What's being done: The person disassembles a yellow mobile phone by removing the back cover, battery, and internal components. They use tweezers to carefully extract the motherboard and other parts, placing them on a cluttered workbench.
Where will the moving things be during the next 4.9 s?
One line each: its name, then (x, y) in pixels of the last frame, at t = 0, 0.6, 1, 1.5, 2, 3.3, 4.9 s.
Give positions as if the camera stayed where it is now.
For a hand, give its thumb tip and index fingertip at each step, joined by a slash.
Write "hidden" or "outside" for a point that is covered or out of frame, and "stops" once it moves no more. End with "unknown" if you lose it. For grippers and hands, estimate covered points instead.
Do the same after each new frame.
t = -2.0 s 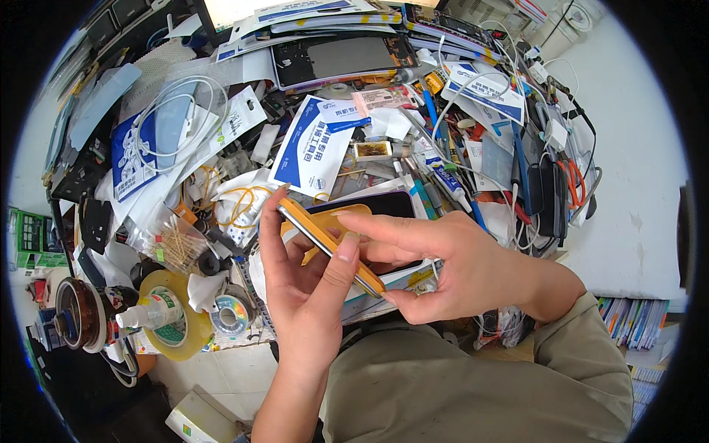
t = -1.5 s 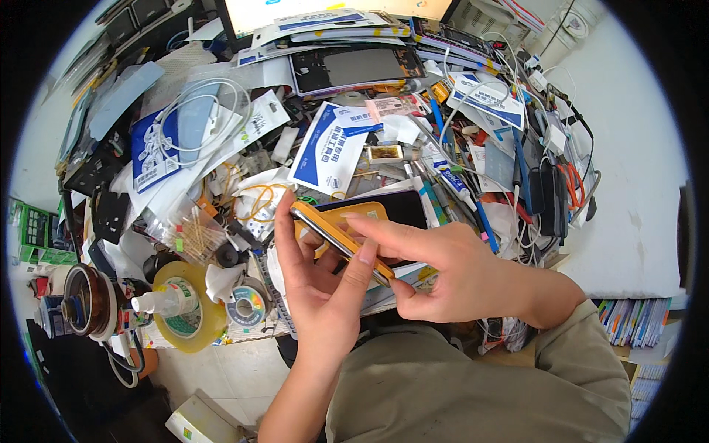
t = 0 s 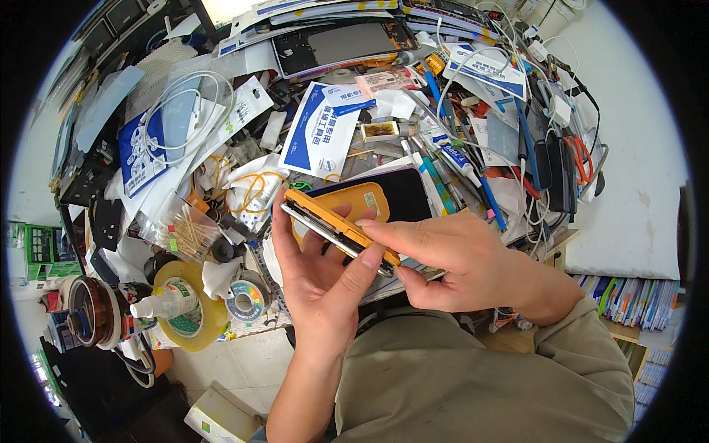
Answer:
yellow phone body: (342, 227) (355, 212) (369, 202) (406, 189) (413, 196) (397, 248) (381, 290)
silver phone front cover with keypad: (332, 238) (327, 249) (304, 267) (284, 264) (328, 244) stops
left hand: (376, 254)/(285, 195) (361, 269)/(281, 196) (226, 272)/(271, 218) (237, 277)/(264, 231) (317, 264)/(314, 234) (304, 326)/(313, 278) (300, 286)/(352, 229)
right hand: (407, 271)/(362, 223) (417, 240)/(384, 201) (434, 225)/(400, 188) (468, 209)/(441, 178) (471, 217)/(442, 185) (453, 259)/(421, 232) (445, 63)/(445, 61)

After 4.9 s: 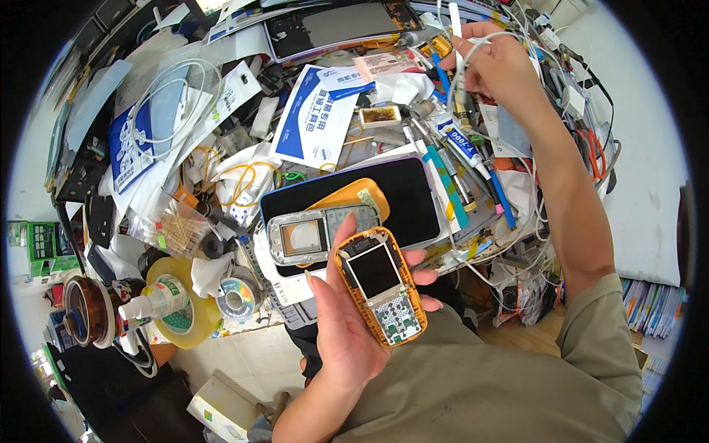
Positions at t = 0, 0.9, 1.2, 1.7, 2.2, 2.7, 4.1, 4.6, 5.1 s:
yellow phone body: (380, 288) (409, 279) (407, 272) (401, 268) (400, 268) (399, 265) (361, 272) (367, 273) (371, 273)
metal tweezers: hidden (507, 110) (499, 209) (466, 246) (464, 248) (469, 247) (482, 270) (463, 289) (480, 265)
left hand: (293, 283)/(352, 220) (338, 257)/(392, 216) (349, 250)/(389, 211) (354, 251)/(368, 208) (351, 251)/(367, 207) (351, 247)/(367, 203) (283, 263)/(370, 217) (287, 266)/(372, 217) (280, 273)/(371, 211)
right hand: (453, 45)/(452, 43) (501, 112)/(522, 130) (546, 207)/(527, 216) (459, 259)/(451, 246) (449, 259)/(448, 247) (449, 254)/(444, 241) (462, 269)/(447, 284) (433, 315)/(412, 295) (444, 291)/(421, 269)

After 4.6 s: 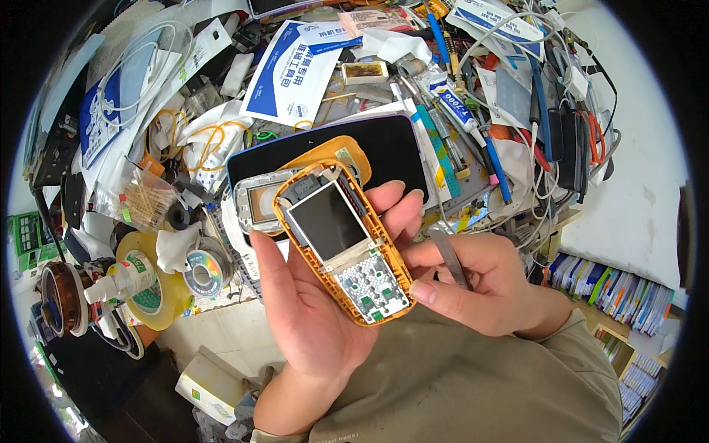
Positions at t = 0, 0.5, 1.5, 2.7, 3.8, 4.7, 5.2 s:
yellow phone body: (345, 244) (348, 244) (338, 246) (310, 261) stops
metal tweezers: (454, 266) (476, 239) (461, 215) (420, 224) (403, 221) (385, 216) (349, 221)
left hand: (253, 235)/(352, 179) (244, 244)/(349, 171) (228, 256)/(334, 175) (210, 309)/(279, 201) (218, 294)/(299, 202) (228, 260)/(291, 191) (223, 269)/(280, 188)
right hand: (420, 294)/(396, 270) (433, 267)/(407, 241) (407, 266)/(400, 234) (372, 266)/(362, 239) (369, 257)/(373, 250) (369, 263)/(375, 257) (370, 251)/(376, 233)

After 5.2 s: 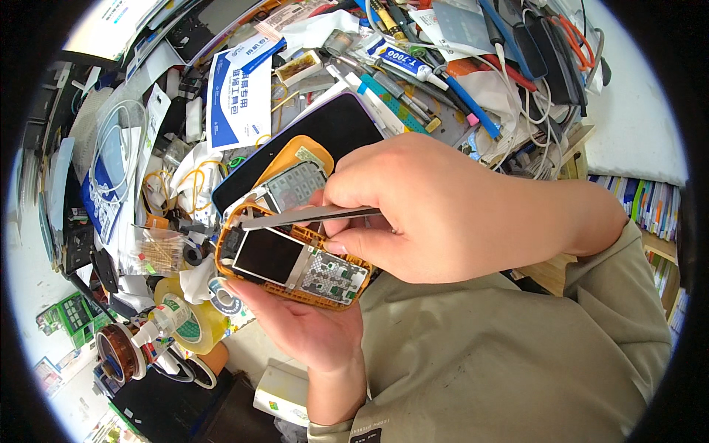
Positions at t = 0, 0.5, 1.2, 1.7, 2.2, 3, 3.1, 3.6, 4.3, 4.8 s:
yellow phone body: (294, 260) (295, 258) (283, 219) (285, 222) (310, 221) (258, 248) (258, 250) (258, 252) (307, 251) (317, 215)
metal tweezers: (318, 216) (324, 202) (379, 265) (344, 192) (321, 172) (412, 127) (407, 132) (567, 157) (416, 237) (405, 178)
gold phone battery: hidden hidden hidden (312, 244) (333, 245) (356, 96) (353, 91) stops
white printed phone label: hidden hidden hidden hidden hidden (289, 284) (288, 284) (292, 290) (320, 300) (326, 255)
left hand: (224, 291)/(246, 210) (227, 273)/(249, 199) (329, 255)/(266, 203) (270, 270)/(294, 196) (283, 284)/(331, 206) (219, 298)/(289, 204) (221, 298)/(288, 202) (214, 307)/(293, 204) (230, 296)/(329, 212) (258, 244)/(351, 181)
right hand: (346, 239)/(349, 219) (338, 235)/(348, 219) (365, 274)/(335, 229) (349, 204)/(312, 188) (340, 193)/(338, 185) (399, 121)/(379, 103) (401, 121)/(383, 104) (481, 140)/(413, 180) (402, 317)/(372, 258) (392, 216)/(388, 184)

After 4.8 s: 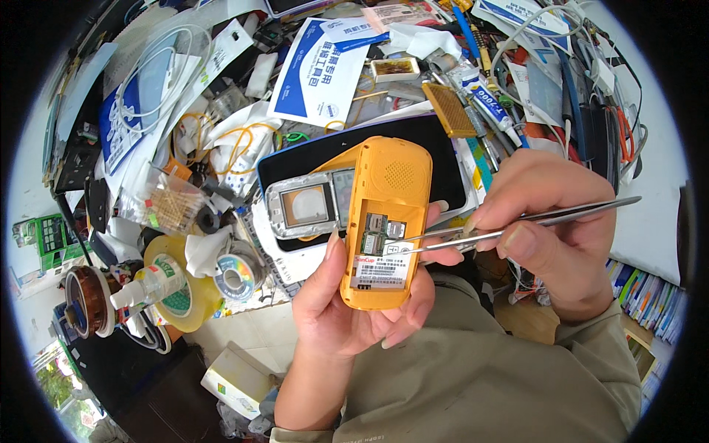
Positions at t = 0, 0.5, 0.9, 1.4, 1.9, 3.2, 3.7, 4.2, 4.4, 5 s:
yellow phone body: (385, 225) (414, 200) (419, 206) (425, 210) (425, 214) (375, 214) (359, 221) (397, 221) (406, 221) (421, 228)
metal tweezers: (515, 226) (528, 193) (536, 173) (514, 151) (508, 163) (422, 218) (435, 232) (545, 158) (530, 152) (520, 156)
white printed phone label: (382, 269) (404, 241) (405, 248) (409, 250) (407, 255) (411, 255) (399, 267) (401, 271) (409, 271) (422, 277)
left hand: (311, 235)/(423, 201) (340, 195)/(449, 184) (352, 198)/(433, 188) (357, 201)/(436, 193) (356, 209)/(432, 199) (400, 276)/(360, 197) (373, 279)/(353, 195) (302, 249)/(414, 186) (317, 245)/(422, 190) (337, 250)/(431, 202)
right hand: (507, 257)/(486, 223) (539, 190)/(512, 192) (546, 150)/(516, 182) (496, 131)/(490, 165) (488, 147)/(483, 180) (446, 235)/(428, 206) (458, 246)/(439, 217) (531, 153)/(498, 176) (516, 142)/(492, 172) (503, 142)/(489, 178)

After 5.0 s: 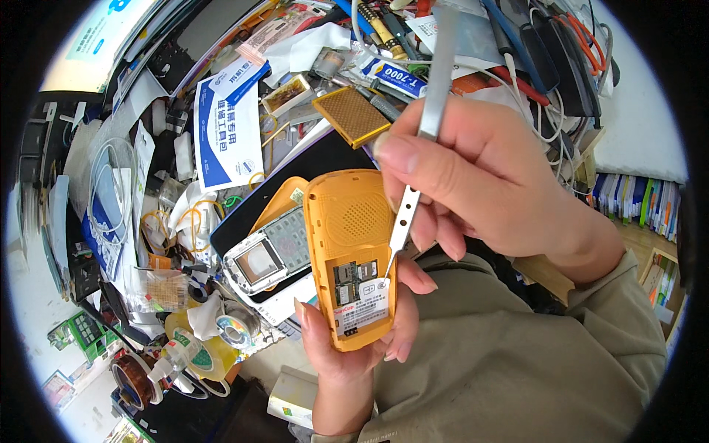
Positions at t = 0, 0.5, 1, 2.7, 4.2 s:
yellow phone body: (351, 259) (337, 252) (313, 256) (309, 259) (294, 277)
metal tweezers: (423, 150) (446, 153) (373, 218) (361, 241) (381, 345)
white printed phone label: (363, 307) (363, 297) (352, 288) (348, 288) (334, 321)
left hand: (273, 309)/(362, 222) (292, 318)/(350, 216) (303, 326)/(338, 223) (301, 313)/(311, 233) (280, 334)/(313, 249)
right hand: (387, 148)/(395, 189) (401, 180)/(395, 201) (386, 248)/(355, 235) (360, 270)/(353, 250) (378, 302)/(384, 321)

